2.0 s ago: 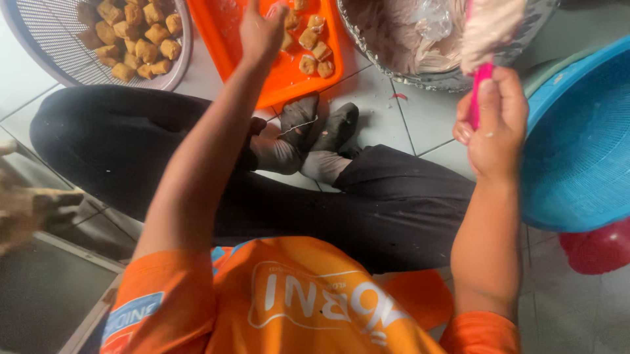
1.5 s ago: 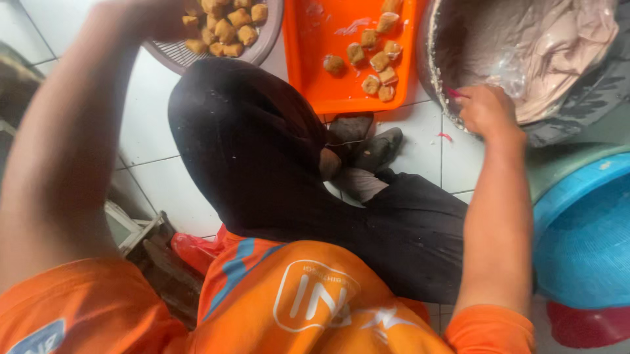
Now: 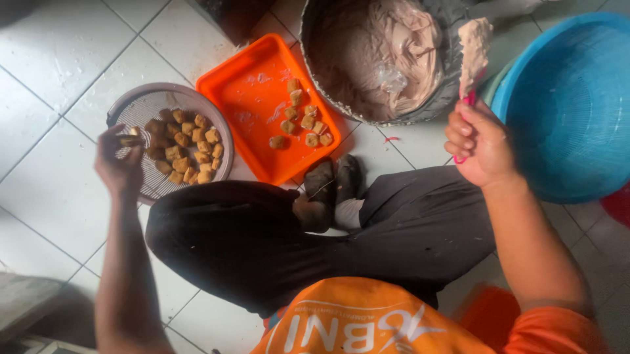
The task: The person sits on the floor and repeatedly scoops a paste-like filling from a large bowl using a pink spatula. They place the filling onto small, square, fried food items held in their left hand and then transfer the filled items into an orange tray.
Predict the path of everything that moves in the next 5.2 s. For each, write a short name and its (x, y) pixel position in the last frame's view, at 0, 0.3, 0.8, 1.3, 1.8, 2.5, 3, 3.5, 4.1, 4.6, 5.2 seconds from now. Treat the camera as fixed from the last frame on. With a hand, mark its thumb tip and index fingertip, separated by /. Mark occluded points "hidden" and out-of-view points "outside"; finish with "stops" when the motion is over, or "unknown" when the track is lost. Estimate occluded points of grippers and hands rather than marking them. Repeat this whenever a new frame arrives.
pink spatula: (471, 74) (432, 91) (477, 111) (449, 123) (462, 125) (431, 121) (466, 109) (473, 102) (375, 111) (389, 103) (419, 104)
fried tofu cube: (131, 139) (290, 97) (429, 152) (426, 115) (439, 121) (395, 105) (295, 142) stops
fried tofu cube: hidden hidden hidden hidden hidden hidden hidden hidden (193, 166) (254, 111) (380, 147)
left hand: (138, 144)/(124, 126) (284, 122)/(287, 106) (417, 162)/(421, 145) (428, 123)/(423, 108) (440, 140)/(430, 111) (406, 110)/(410, 89) (302, 142)/(292, 142) (198, 147)/(178, 149) (206, 160)/(197, 159) (262, 108)/(248, 105) (377, 142)/(380, 140)
right hand: (466, 108)/(465, 113) (410, 124)/(412, 125) (441, 150)/(447, 144) (457, 142)/(431, 148) (463, 143)/(466, 137) (445, 143)/(446, 138) (468, 133)/(448, 138) (472, 114)/(460, 115) (390, 117)/(385, 114) (401, 130)/(394, 122) (400, 138)/(402, 131)

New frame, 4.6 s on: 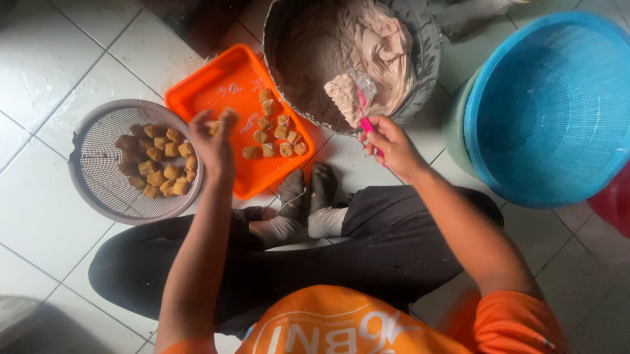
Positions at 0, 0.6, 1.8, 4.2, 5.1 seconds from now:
pink spatula: (356, 108) (382, 110) (387, 116) (369, 98) (385, 122)
fried tofu cube: (220, 122) (346, 154) (346, 103) hidden hidden
left hand: (228, 118)/(215, 117) (343, 149)/(348, 147) (359, 120)/(337, 73) (241, 125)/(246, 121) (352, 153)/(356, 149)
right hand: (369, 136)/(363, 128) (364, 145)/(367, 138) (403, 131)/(412, 124) (363, 130)/(363, 131) (366, 148)/(367, 145)

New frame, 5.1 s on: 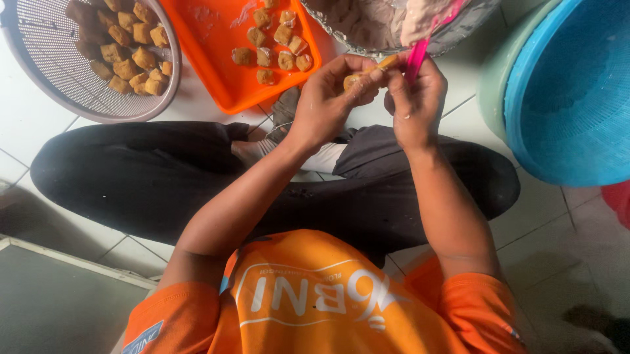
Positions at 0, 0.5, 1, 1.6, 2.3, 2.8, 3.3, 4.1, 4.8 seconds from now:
pink spatula: (425, 34) (404, 13) (413, 7) (384, 46) (360, 38) (415, 18) outside (372, 38) outside
fried tofu cube: (366, 75) (357, 0) (367, 2) (320, 6) (323, 35) (263, 47) (266, 54) stops
left hand: (369, 73)/(375, 69) (349, 18)/outside (354, 66)/outside (338, 28)/outside (328, 56)/(312, 22) (269, 43)/(257, 32) unknown
right hand: (390, 69)/(391, 65) (412, 55)/(386, 61) (426, 49)/(425, 41) (409, 69)/(424, 63) (393, 74)/(382, 78) (430, 55)/(401, 77) (417, 36)/(404, 44) (395, 44)/(385, 36) (376, 62)/(387, 52)

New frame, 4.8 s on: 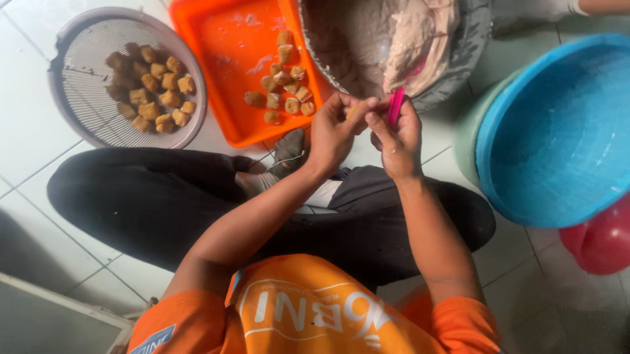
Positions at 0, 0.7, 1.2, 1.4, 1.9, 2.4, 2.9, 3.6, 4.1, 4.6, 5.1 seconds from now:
pink spatula: (406, 69) (402, 76) (404, 72) (400, 76) (375, 92) (402, 72) (418, 58) (355, 81) (406, 68) (409, 70) (429, 89)
fried tofu cube: (358, 111) (361, 55) (378, 60) (362, 61) (337, 44) (296, 46) (258, 53) (273, 29) stops
fried tofu cube: hidden hidden hidden hidden hidden hidden hidden hidden (171, 84) (353, 91) (383, 118)
left hand: (369, 103)/(360, 110) (354, 54)/(351, 60) (380, 98)/(364, 26) (376, 80)/(364, 34) (342, 53)/(343, 30) (303, 64)/(299, 59) (244, 50)/(232, 45) (163, 90)/(141, 87) (171, 80)/(152, 76) (341, 89)/(335, 83) (377, 123)/(375, 119)
right hand: (372, 115)/(380, 109) (413, 106)/(383, 116) (413, 101)/(412, 93) (410, 105)/(418, 98) (398, 116)/(406, 110) (410, 106)/(393, 115) (414, 94)/(398, 97) (371, 88)/(364, 82) (409, 106)/(408, 100) (372, 113)/(380, 106) (385, 120)/(392, 116)

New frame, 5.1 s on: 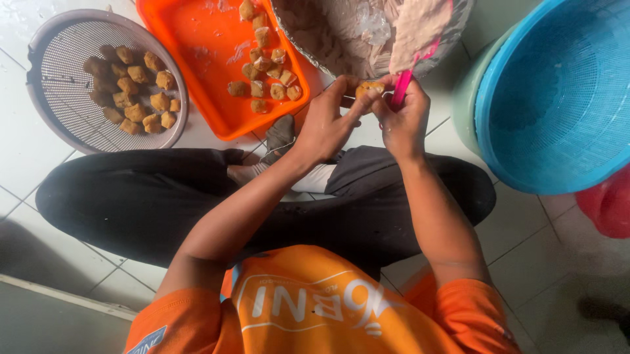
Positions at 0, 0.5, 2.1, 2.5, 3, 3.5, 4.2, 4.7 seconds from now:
pink spatula: (415, 49) (409, 47) (369, 63) (357, 92) (378, 53) (379, 46) (346, 61) (375, 36)
fried tofu cube: (369, 89) (353, 62) (332, 56) (338, 64) (251, 90) (247, 71) (240, 40) (240, 40)
left hand: (362, 95)/(360, 92) (350, 63)/(352, 63) (331, 66)/(328, 39) (341, 75)/(328, 47) (256, 84)/(245, 80) (143, 51)/(133, 51) (169, 98)/(142, 87) (189, 35)/(185, 34)
right hand: (371, 91)/(378, 85) (385, 86)/(376, 92) (383, 95)/(374, 92) (370, 101)/(360, 102) (389, 88)/(373, 97) (386, 74)/(383, 63) (360, 64)/(350, 57) (363, 76)/(367, 86)

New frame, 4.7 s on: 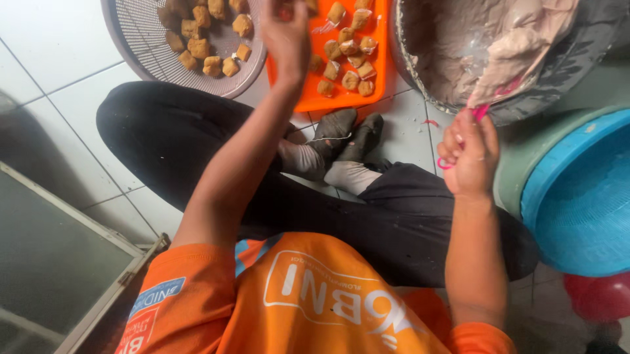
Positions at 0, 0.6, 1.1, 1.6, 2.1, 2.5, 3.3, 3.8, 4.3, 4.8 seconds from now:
pink spatula: (500, 79) (547, 111) (542, 108) (491, 104) (504, 103) (497, 100) (462, 112) (436, 115) (460, 91) (482, 76)
fried tofu cube: (287, 9) (459, 130) (450, 119) (462, 76) (485, 93) (451, 70) (432, 98) (385, 65) (354, 43) (319, 37)
left hand: outside (440, 141)/(451, 101) (450, 127)/(451, 117) (466, 86)/(465, 78) (474, 128)/(489, 81) (457, 97)/(469, 63) (447, 122)/(459, 95) (426, 89)/(444, 72) (367, 50)/(369, 45) (292, 0)/outside
right hand: (469, 112)/(464, 121) (486, 137)/(491, 132) (480, 135)/(482, 131) (491, 129)/(452, 129) (500, 131)/(497, 123) (500, 126)/(504, 124) (466, 146)/(452, 135) (450, 145)/(460, 138) (464, 129)/(443, 131) (478, 110)/(465, 112)

